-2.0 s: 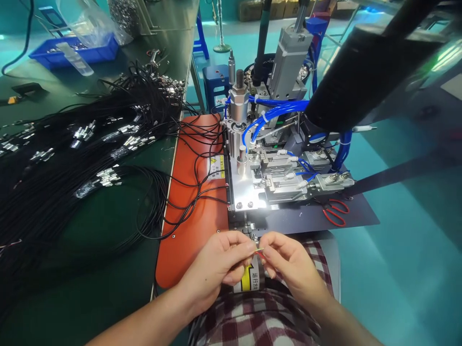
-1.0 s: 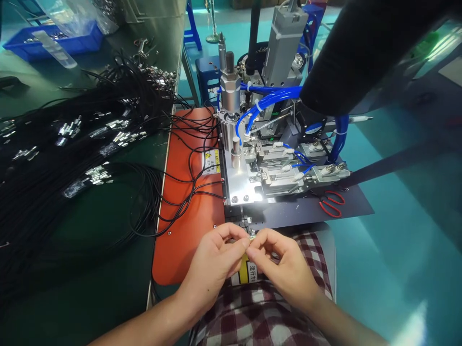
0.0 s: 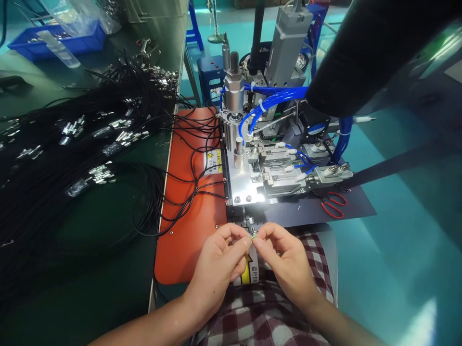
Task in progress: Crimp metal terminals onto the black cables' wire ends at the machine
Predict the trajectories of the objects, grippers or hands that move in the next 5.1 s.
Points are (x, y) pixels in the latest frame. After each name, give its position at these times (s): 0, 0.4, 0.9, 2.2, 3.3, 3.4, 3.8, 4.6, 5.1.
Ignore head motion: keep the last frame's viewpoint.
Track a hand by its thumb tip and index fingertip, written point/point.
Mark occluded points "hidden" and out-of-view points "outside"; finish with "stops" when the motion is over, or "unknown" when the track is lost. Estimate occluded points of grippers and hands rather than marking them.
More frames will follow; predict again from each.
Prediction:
black cable with stripped wire ends: (252, 238) (252, 240) (253, 239) (250, 222) stops
left hand: (252, 235)/(249, 242) (253, 237)/(248, 245) (253, 236)/(249, 245) (236, 231)/(248, 226) (239, 231)/(248, 223) stops
right hand: (255, 238)/(257, 246) (252, 237)/(256, 244) (256, 238)/(259, 248) (255, 216)/(259, 225) (257, 216)/(259, 224) stops

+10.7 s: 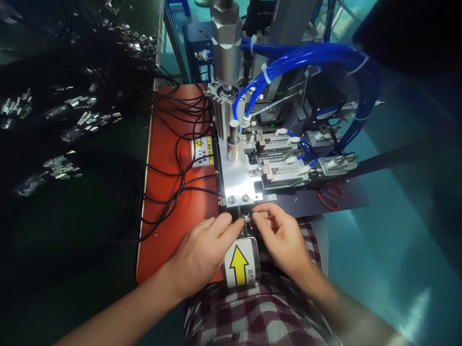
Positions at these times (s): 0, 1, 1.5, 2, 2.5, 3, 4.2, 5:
black cable with stripped wire ends: (245, 220) (245, 221) (245, 219) (242, 221) (210, 229) (194, 224) (192, 230) (212, 226)
left hand: (231, 234)/(244, 221) (231, 234)/(244, 222) (232, 234)/(244, 221) (224, 229)/(238, 229) unknown
right hand: (254, 214)/(252, 218) (255, 220)/(255, 226) (251, 211)/(254, 222) (248, 210)/(253, 224) (249, 212)/(253, 224) (250, 213)/(253, 224) (251, 212)/(254, 224) (266, 210)/(258, 220)

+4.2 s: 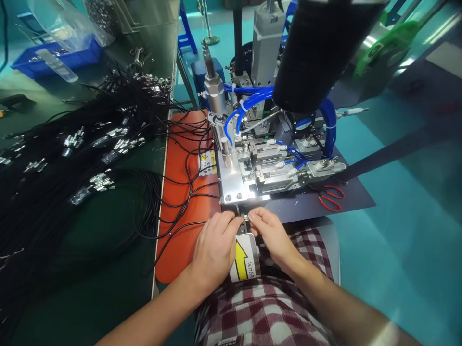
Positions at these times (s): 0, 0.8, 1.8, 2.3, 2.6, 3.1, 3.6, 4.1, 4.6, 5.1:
black cable with stripped wire ends: (199, 224) (216, 223) (189, 199) (189, 199) (189, 199) hidden hidden hidden hidden hidden
black cable with stripped wire ends: hidden hidden hidden (123, 249) (147, 255) (197, 261) (195, 237) (193, 279) (238, 270) (251, 243)
left hand: (232, 230)/(243, 220) (199, 244)/(215, 224) (190, 248)/(208, 228) (129, 256)/(134, 247) (151, 258)/(149, 257) (190, 229)/(186, 216) (159, 208)/(161, 212) (155, 204)/(158, 210) (228, 284)/(241, 286) (249, 249)/(255, 250)
right hand: (248, 210)/(252, 221) (263, 209)/(257, 219) unknown

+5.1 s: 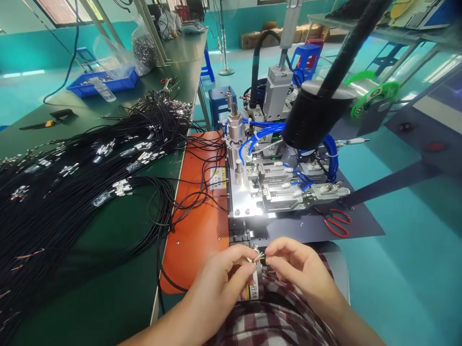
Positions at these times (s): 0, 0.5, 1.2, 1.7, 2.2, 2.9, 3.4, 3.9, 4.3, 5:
black cable with stripped wire ends: (258, 259) (260, 255) (260, 254) (257, 253) (254, 250) (253, 252) (254, 249) (252, 246) (253, 246) (255, 250)
left hand: (257, 264)/(262, 266) (262, 258)/(263, 262) (262, 255)/(262, 247) (260, 251)/(255, 246) (255, 249)/(253, 247) (255, 244)/(253, 254) (255, 244)/(252, 252) (255, 241)/(252, 251) (256, 246)/(253, 249) (258, 251)/(255, 254)
right hand: (265, 259)/(266, 260) (267, 248)/(267, 260) (265, 246)/(264, 259) (261, 252)/(260, 258) (258, 247)/(256, 257) (257, 254)/(257, 264) (257, 257)/(257, 266) (255, 242)/(256, 251) (260, 243)/(258, 248) (259, 248)/(261, 254)

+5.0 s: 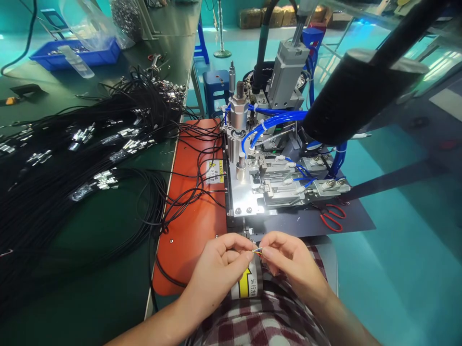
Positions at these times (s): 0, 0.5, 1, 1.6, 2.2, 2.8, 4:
black cable with stripped wire ends: (256, 251) (258, 255) (262, 267) (263, 271) (263, 274) (263, 283) (248, 246)
left hand: (260, 253)/(256, 255) (260, 256)/(256, 257) (264, 270)/(256, 272) (264, 276)/(258, 277) (265, 276)/(258, 277) (266, 281)/(258, 281) (250, 241)/(244, 247)
right hand: (261, 249)/(261, 254) (260, 250)/(262, 257) (262, 255)/(264, 265) (261, 261)/(263, 267) (259, 261)/(264, 269) (263, 266)/(265, 277) (254, 243)/(253, 251)

